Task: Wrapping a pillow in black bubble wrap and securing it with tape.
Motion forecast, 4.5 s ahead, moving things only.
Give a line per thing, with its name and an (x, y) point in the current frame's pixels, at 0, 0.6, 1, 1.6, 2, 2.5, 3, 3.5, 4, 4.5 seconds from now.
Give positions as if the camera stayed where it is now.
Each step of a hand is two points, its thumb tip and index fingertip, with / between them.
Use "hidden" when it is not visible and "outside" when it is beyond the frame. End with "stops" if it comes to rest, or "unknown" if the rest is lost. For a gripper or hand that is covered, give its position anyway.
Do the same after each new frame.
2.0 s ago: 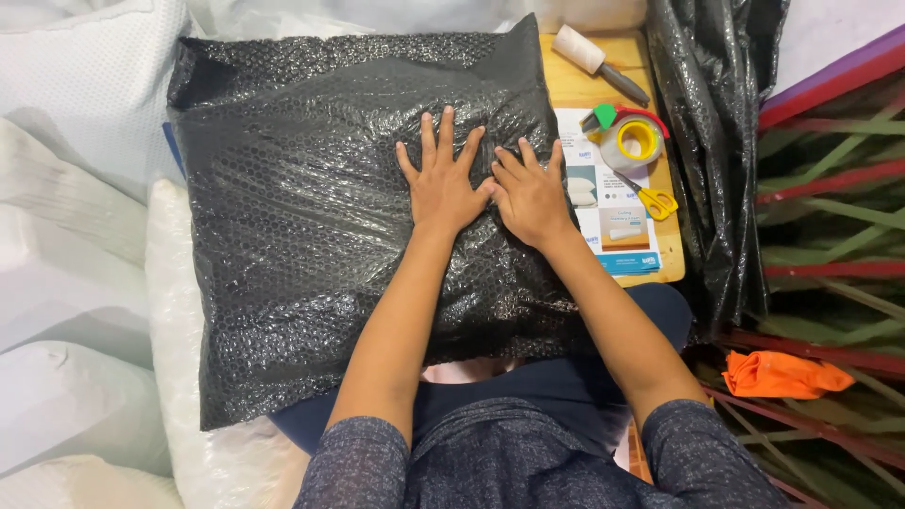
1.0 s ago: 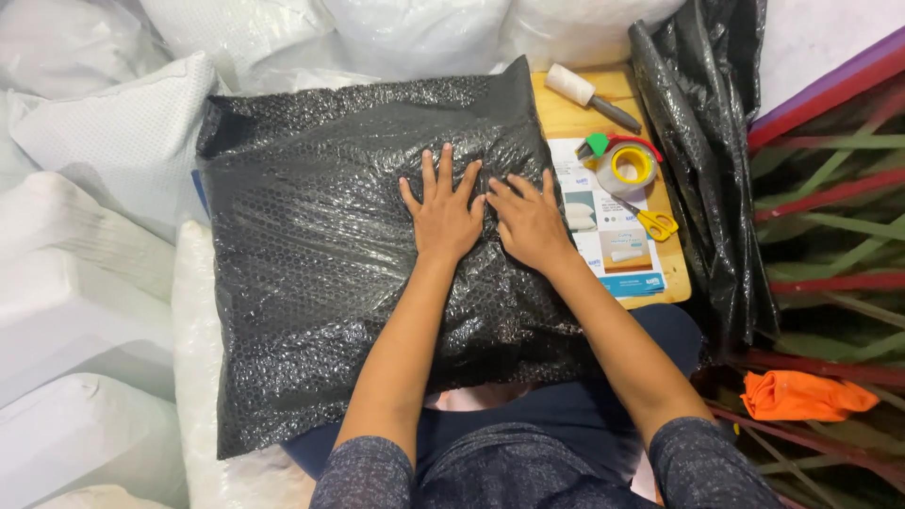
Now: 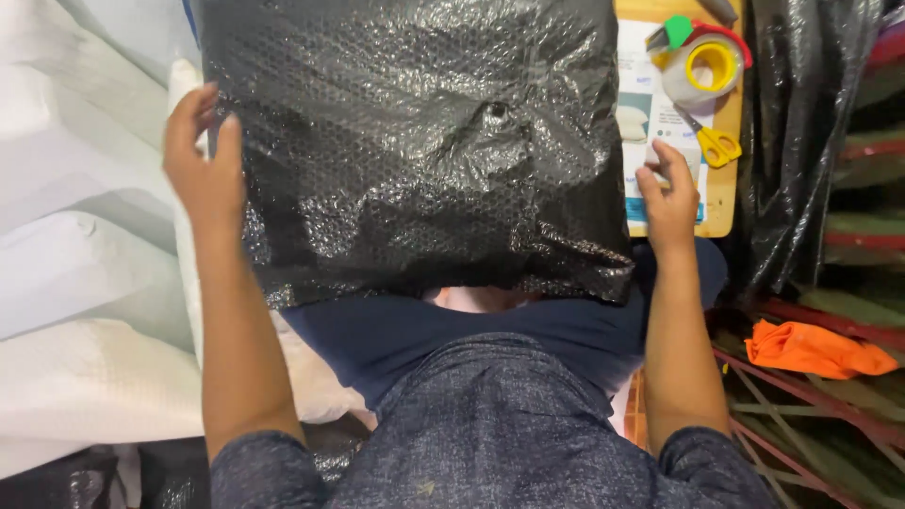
pillow in black bubble wrap: (417, 134) (429, 118) (429, 120) (432, 131) (430, 101) (431, 88) (439, 107) stops
colorful tape dispenser with clear tape roll: (701, 64) (701, 64) (701, 64) (701, 64) (701, 64) (701, 64) (701, 64) (715, 67) (578, 228) (505, 265)
left hand: (229, 124)/(215, 90) (282, 164)/(245, 131) (247, 205)/(244, 201) (230, 229)/(228, 225) (249, 217)/(239, 203) (230, 230)/(223, 217) (215, 243)/(204, 239) (248, 243)/(239, 232) (557, 205)/(559, 173) (502, 257)/(494, 210)
right hand: (642, 168)/(654, 143) (576, 181)/(630, 145) (623, 213)/(639, 197) (628, 234)/(656, 208) (597, 214)/(637, 191) (613, 207)/(640, 187) (726, 66)/(726, 24) (723, 64)/(738, 47) (559, 218)/(568, 201) (531, 233)/(542, 205)

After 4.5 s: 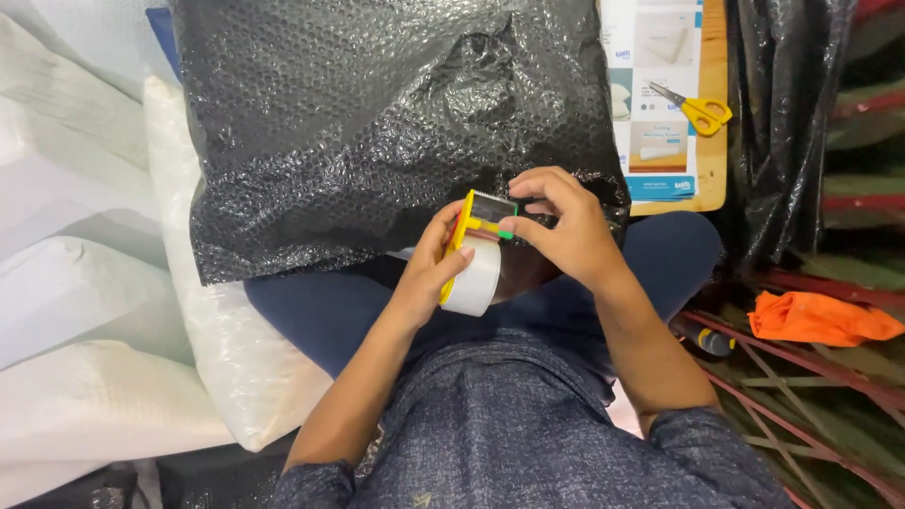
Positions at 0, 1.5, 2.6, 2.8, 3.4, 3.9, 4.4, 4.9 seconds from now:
colorful tape dispenser with clear tape roll: (475, 257) (452, 285) (446, 283) (446, 284) (449, 285) (458, 277) (457, 232) (538, 204)
left hand: (474, 249)/(467, 202) (462, 255)/(475, 237) (462, 250)/(468, 245) (462, 256)/(468, 249) (463, 253)/(472, 244) (470, 282)/(464, 259) (407, 206)/(429, 187) (473, 172)/(502, 158)
right hand: (502, 223)/(512, 193) (483, 237)/(492, 241) (522, 215)/(473, 242) (482, 246)/(475, 244) (478, 239)/(475, 241) (482, 236)/(474, 235) (505, 267)/(488, 261) (610, 230)/(575, 224)

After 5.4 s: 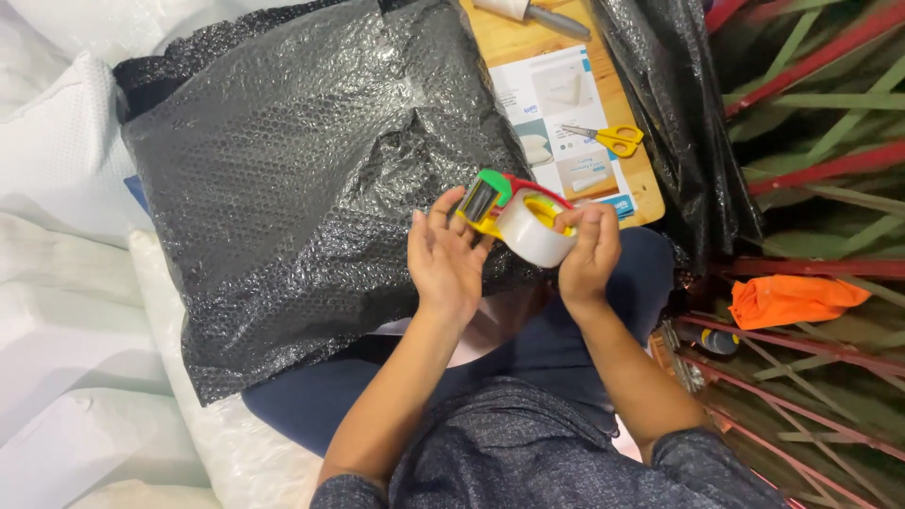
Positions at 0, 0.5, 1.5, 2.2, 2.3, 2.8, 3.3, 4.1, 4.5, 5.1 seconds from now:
pillow in black bubble wrap: (332, 184) (332, 184) (332, 184) (332, 184) (332, 184) (332, 184) (332, 184) (332, 184) (332, 184) (360, 219)
colorful tape dispenser with clear tape roll: (525, 221) (574, 83) (560, 110) stops
piece of clear tape: hidden hidden (433, 298) (379, 346) (359, 346) (375, 327) (376, 324) (373, 350) (430, 281) (424, 308)
left hand: (417, 215)/(457, 193) (316, 372)/(335, 343) (443, 302)/(427, 280) (360, 348)/(348, 315) (355, 347)/(322, 314) (325, 334)/(311, 327) (364, 325)/(367, 320) (367, 344)/(361, 333) (278, 364)/(269, 353) (374, 325)/(384, 307)
right hand: (597, 210)/(571, 222) (612, 73)/(609, 73) (431, 295)/(422, 262) (439, 390)/(381, 318) (435, 365)/(383, 332) (383, 306)/(386, 314) (396, 298)/(392, 269) (377, 328)/(378, 326) (427, 291)/(440, 274) (437, 305)/(424, 307)

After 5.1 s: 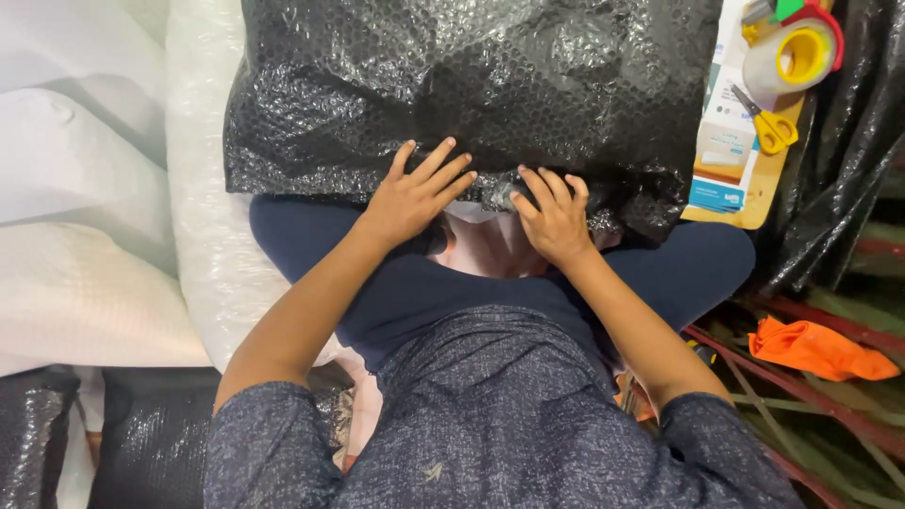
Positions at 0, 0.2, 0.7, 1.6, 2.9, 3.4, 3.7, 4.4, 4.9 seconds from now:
pillow in black bubble wrap: (474, 64) (476, 63) (474, 58) (481, 39) (478, 60) (475, 49) (475, 42) (478, 33) (473, 54)
piece of clear tape: (506, 197) (503, 197) (515, 188) (529, 190) (541, 194) hidden hidden hidden (543, 156)
left hand: (452, 188)/(474, 174) (456, 188)/(469, 176) (471, 193)/(474, 179) (484, 184)/(497, 175) (506, 173)/(518, 165) (505, 172)/(516, 163) (499, 167)/(509, 162) (502, 163)/(510, 162) (491, 173)/(496, 152)
right hand: (519, 200)/(511, 195) (516, 203)/(505, 198) (529, 195)/(519, 186) (539, 196)/(533, 192) (550, 199)/(549, 194) (556, 178)/(554, 175) (561, 176)/(563, 172) (545, 176)/(552, 173) (544, 161)/(556, 155)

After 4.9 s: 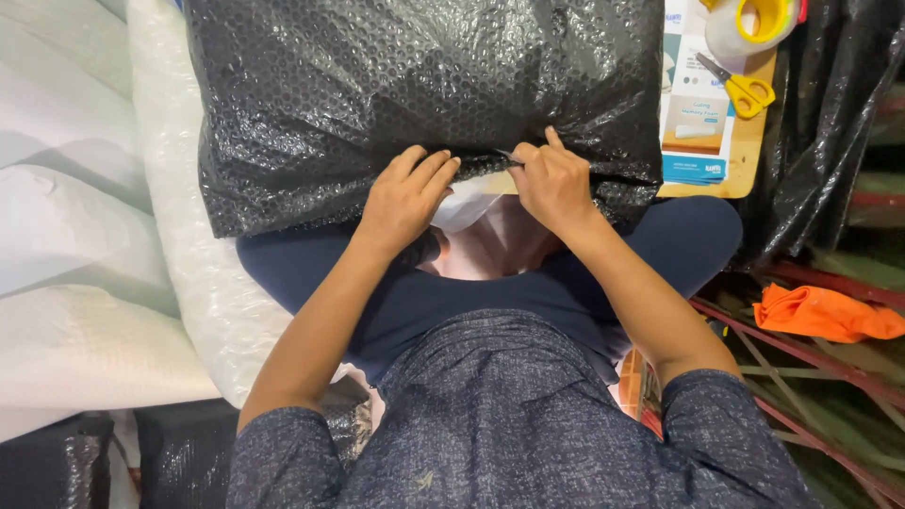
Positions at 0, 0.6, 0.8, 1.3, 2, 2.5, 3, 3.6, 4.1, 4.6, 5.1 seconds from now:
pillow in black bubble wrap: (427, 64) (426, 58) (425, 53) (429, 40) (428, 41) (427, 34) stops
piece of clear tape: (508, 157) (504, 154) (502, 152) (498, 150) (513, 129) (519, 117) (512, 125) (508, 127) (506, 127) (502, 129) (510, 112)
left hand: (454, 183)/(456, 161) (455, 160)/(463, 156) (453, 159)/(462, 157) (445, 156)/(451, 154) (455, 132)/(448, 135) (458, 130)/(449, 129) (456, 127)/(448, 127) (457, 129)/(450, 127) (457, 129)/(466, 113) (463, 136)/(469, 118) (468, 125)/(464, 125)
right hand: (510, 160)/(519, 154) (506, 163)/(515, 165) (499, 176)/(500, 184) (513, 143)/(509, 146) (517, 135)/(523, 127) (516, 130)/(527, 124) (502, 140)/(521, 127) (509, 121)/(515, 124) (508, 123)/(515, 130) (510, 122)/(516, 130) (510, 111)/(521, 109)

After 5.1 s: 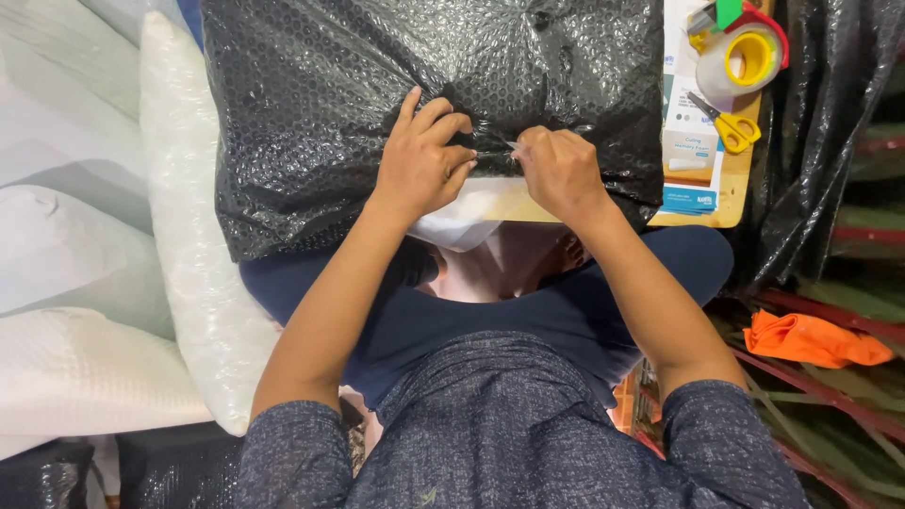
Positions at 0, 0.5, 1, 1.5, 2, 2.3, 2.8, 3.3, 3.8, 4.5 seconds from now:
pillow in black bubble wrap: (436, 73) (440, 73) (438, 69) (436, 72) (436, 75) (435, 76) (432, 81) (428, 82) (423, 86) (421, 85)
piece of clear tape: (516, 147) (515, 163) (524, 137) (524, 138) (531, 145) (526, 145) (538, 126) (489, 159) (518, 138) (486, 173)
left hand: (476, 159)/(472, 158) (475, 154)/(471, 157) (472, 157)/(473, 134) (473, 147)/(463, 130) (471, 147)/(458, 131) stops
right hand: (516, 147)/(527, 144) (510, 164)/(527, 164) (519, 144)/(535, 143) (518, 143)/(531, 138) (538, 155)/(534, 156) (525, 158)/(537, 151) (533, 146)/(546, 133) (491, 168)/(499, 165) (521, 142)/(528, 143) (493, 175)/(493, 168)

